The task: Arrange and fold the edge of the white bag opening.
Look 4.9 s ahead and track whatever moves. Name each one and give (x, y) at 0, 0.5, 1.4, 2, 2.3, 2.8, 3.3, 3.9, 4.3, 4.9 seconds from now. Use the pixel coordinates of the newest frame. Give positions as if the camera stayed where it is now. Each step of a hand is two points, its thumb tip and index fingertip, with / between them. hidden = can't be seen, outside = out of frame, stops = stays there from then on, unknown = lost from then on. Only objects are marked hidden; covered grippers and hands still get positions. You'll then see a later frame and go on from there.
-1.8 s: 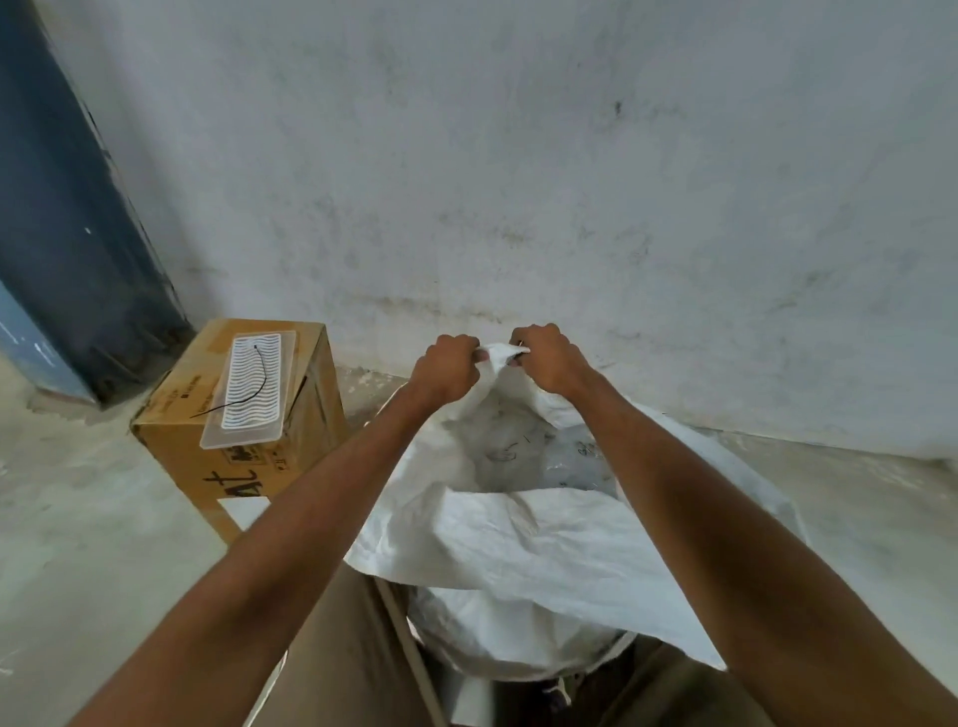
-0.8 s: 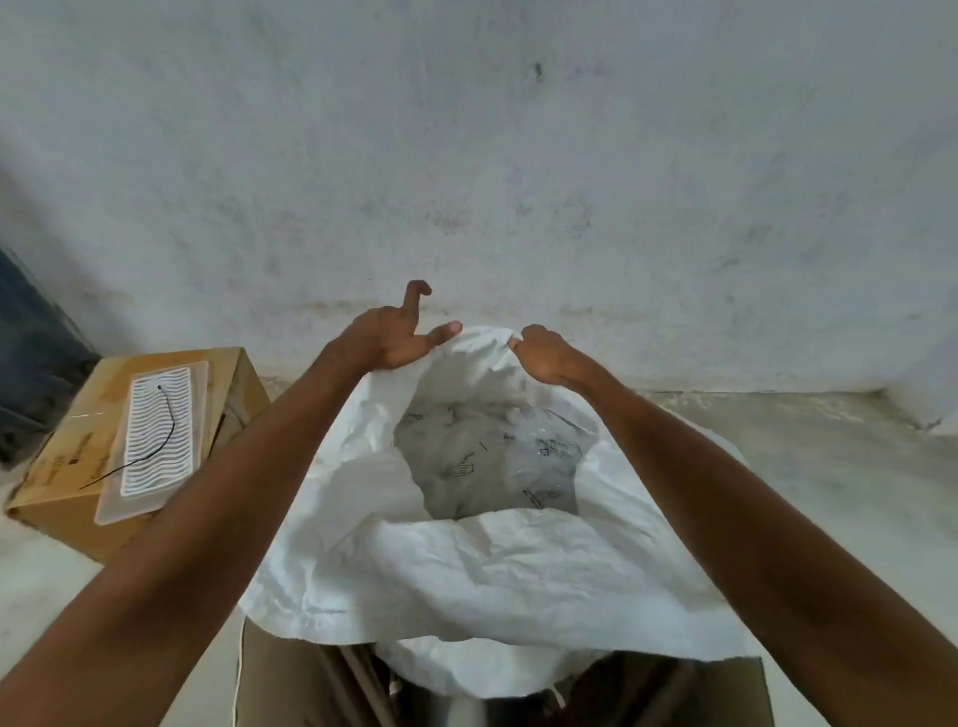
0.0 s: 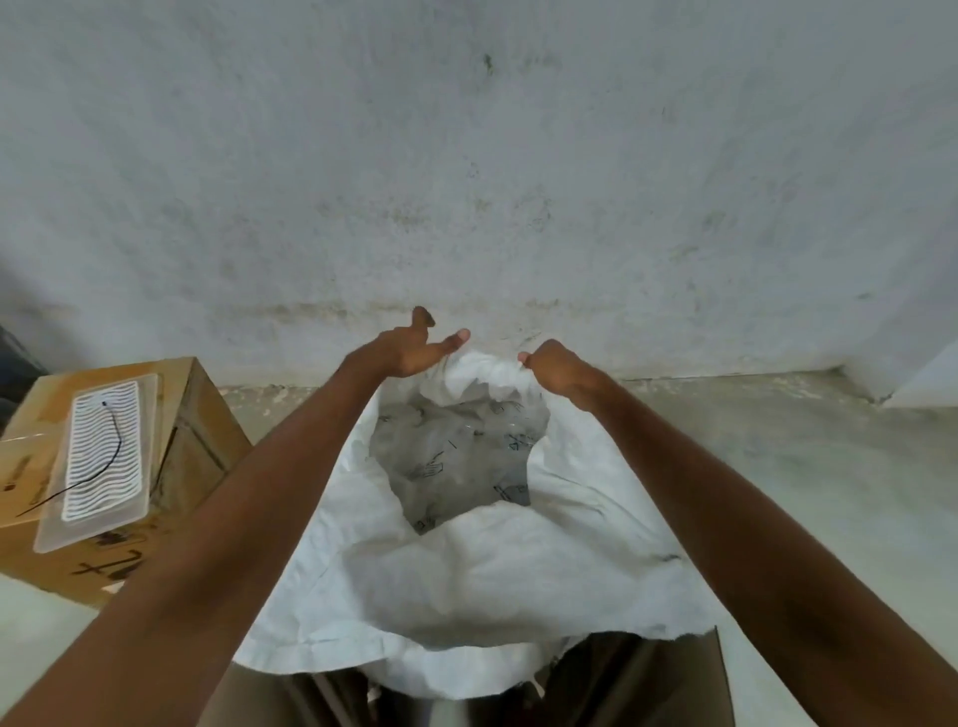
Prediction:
large white woven sack: (467, 522) (476, 522) (511, 524) (504, 520) (489, 523) (469, 542) (458, 560) (459, 575) (453, 563) (456, 561)
left hand: (464, 328)/(431, 319) (478, 352)/(477, 372) (574, 389)/(594, 369) (583, 369)/(587, 364) (588, 362)/(588, 356) (640, 447)/(614, 399) (485, 411)/(512, 395) (529, 476)/(506, 401) (465, 483)/(488, 454) (463, 534)/(474, 471)
right hand: (530, 362)/(525, 370) (523, 389)/(555, 372) (625, 400)/(630, 409) (620, 389)/(640, 402) (618, 391)/(590, 384) (631, 368)/(628, 378) (586, 445)/(640, 336) (612, 435)/(588, 450) (558, 522)/(533, 449) (570, 490)/(548, 483)

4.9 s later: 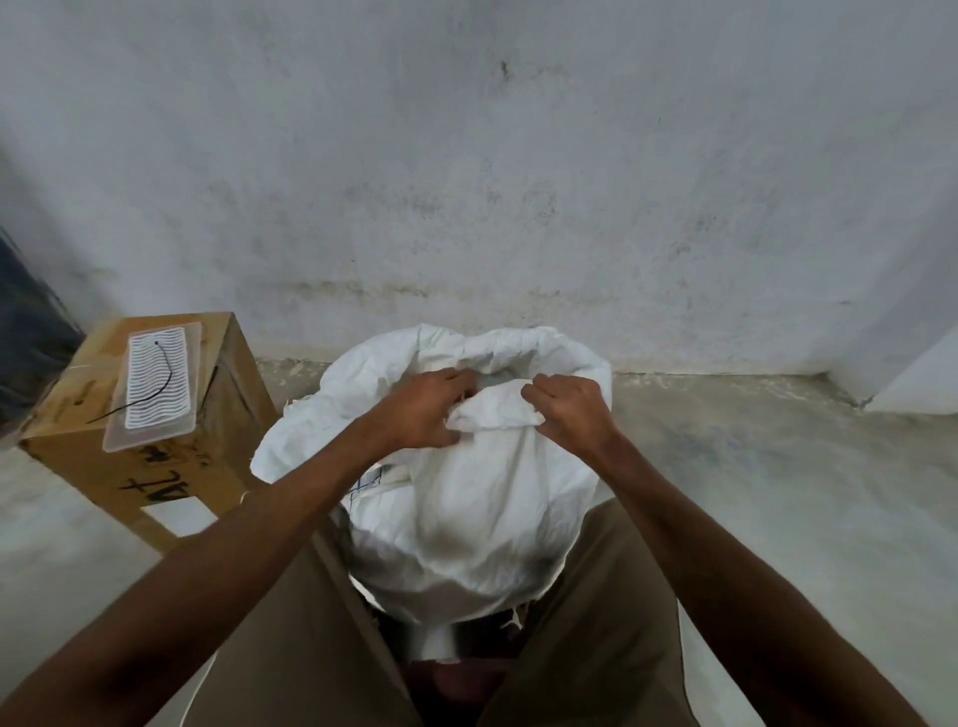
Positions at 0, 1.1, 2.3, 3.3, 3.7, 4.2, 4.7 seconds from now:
large white woven sack: (457, 465) (443, 455) (437, 468) (444, 457) (439, 446) (429, 450) (423, 450)
left hand: (464, 442)/(475, 394) (417, 424)/(428, 445) (374, 484)/(403, 426) (334, 423)/(301, 457) (300, 430)/(326, 416) (302, 387)/(305, 412) (291, 398)/(310, 393)
right hand: (554, 415)/(536, 406) (464, 467)/(473, 418) (435, 470)/(439, 457) (399, 492)/(397, 477) (366, 491)/(381, 459) (342, 469)/(342, 455) (374, 411)/(358, 378)

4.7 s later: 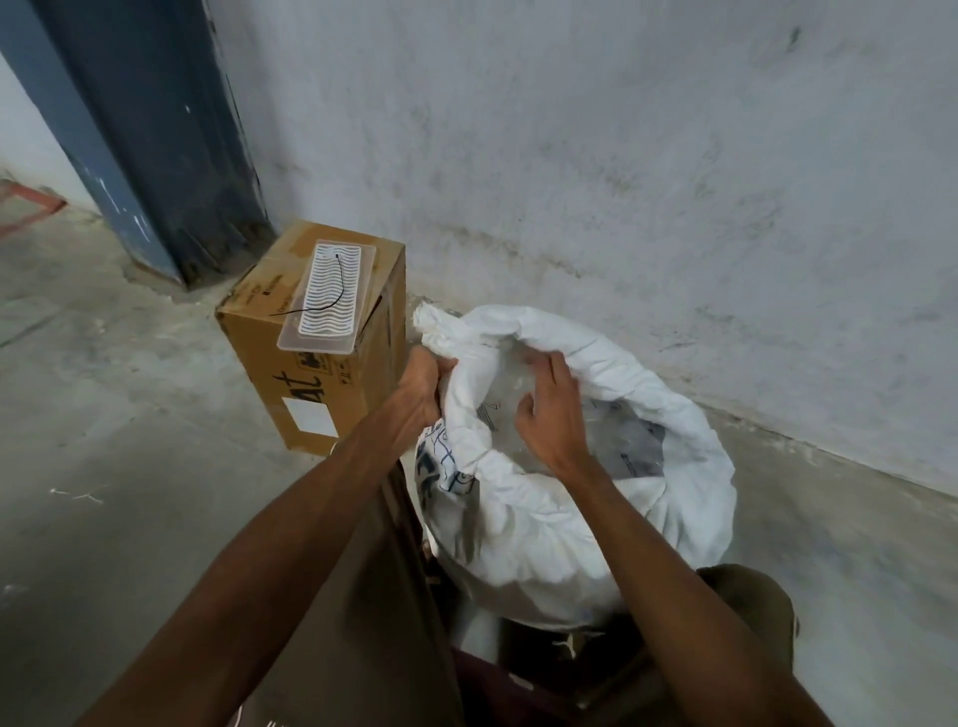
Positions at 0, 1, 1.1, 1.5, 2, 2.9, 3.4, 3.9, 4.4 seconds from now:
large white woven sack: (566, 465) (568, 474) (571, 476) (565, 484) (573, 479) (565, 475) (580, 488) (574, 478) (585, 485)
left hand: (452, 360)/(469, 361) (469, 398)/(474, 401) (486, 403)/(485, 404) (513, 407)/(510, 351) (513, 393)/(511, 359) (565, 392)/(583, 353) (585, 386)/(571, 368) (631, 371)/(616, 384) (673, 390)/(661, 400)
right hand: (529, 404)/(523, 364) (543, 394)/(527, 322) (553, 392)/(545, 342) (560, 370)/(551, 372) (568, 389)/(570, 371) (610, 402)/(611, 389) (632, 420)/(645, 405) (643, 423)/(676, 388) (676, 434)/(671, 425)

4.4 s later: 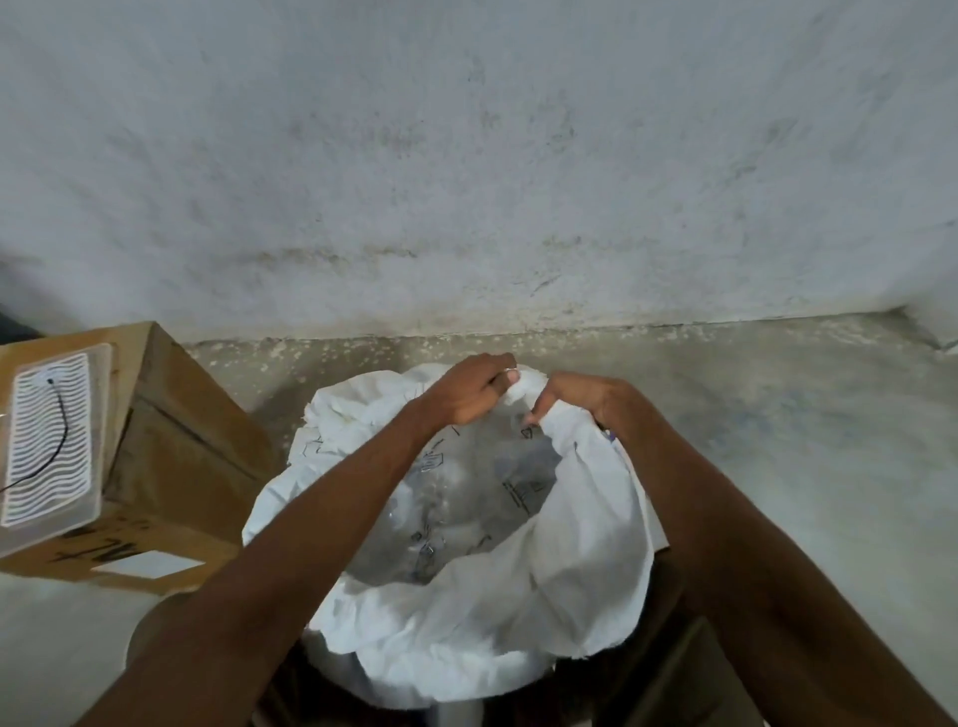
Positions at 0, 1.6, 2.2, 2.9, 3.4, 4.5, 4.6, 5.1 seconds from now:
large white woven sack: (457, 532) (433, 547) (430, 596) (433, 588) (438, 592) (439, 562) stops
left hand: (514, 374)/(507, 390) (487, 607)/(508, 507) (502, 670)/(517, 544) (456, 659)/(490, 602) (417, 655)/(439, 680) (297, 583)/(307, 583) (302, 591)/(313, 581) (284, 584)/(313, 581)
right hand: (532, 427)/(525, 416) (581, 469)/(570, 463) (575, 558)/(561, 550) (571, 632)/(539, 585) (509, 701)/(475, 621) (483, 664)/(452, 632) (469, 660)/(445, 619) (369, 676)/(376, 633)

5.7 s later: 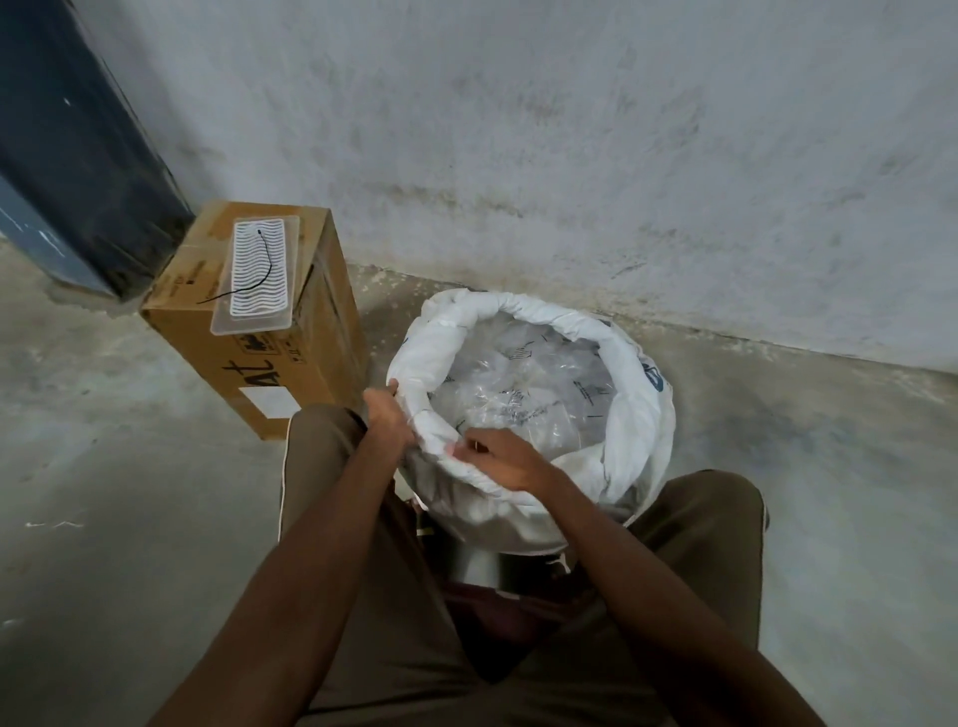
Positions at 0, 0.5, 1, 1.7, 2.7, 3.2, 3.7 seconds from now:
large white woven sack: (530, 418) (532, 407) (525, 395) (522, 391) (525, 405) stops
left hand: (389, 391)/(408, 385) (398, 375)/(419, 388) (420, 367)/(415, 364) (431, 328)/(424, 334) (472, 326)/(471, 287) (528, 290)/(522, 291) (531, 297)/(530, 259)
right hand: (451, 457)/(469, 460) (447, 379)/(412, 346) (456, 362)/(424, 337) (474, 341)/(445, 308) (536, 318)/(548, 305) (565, 322)/(586, 306) (609, 308)/(611, 270)

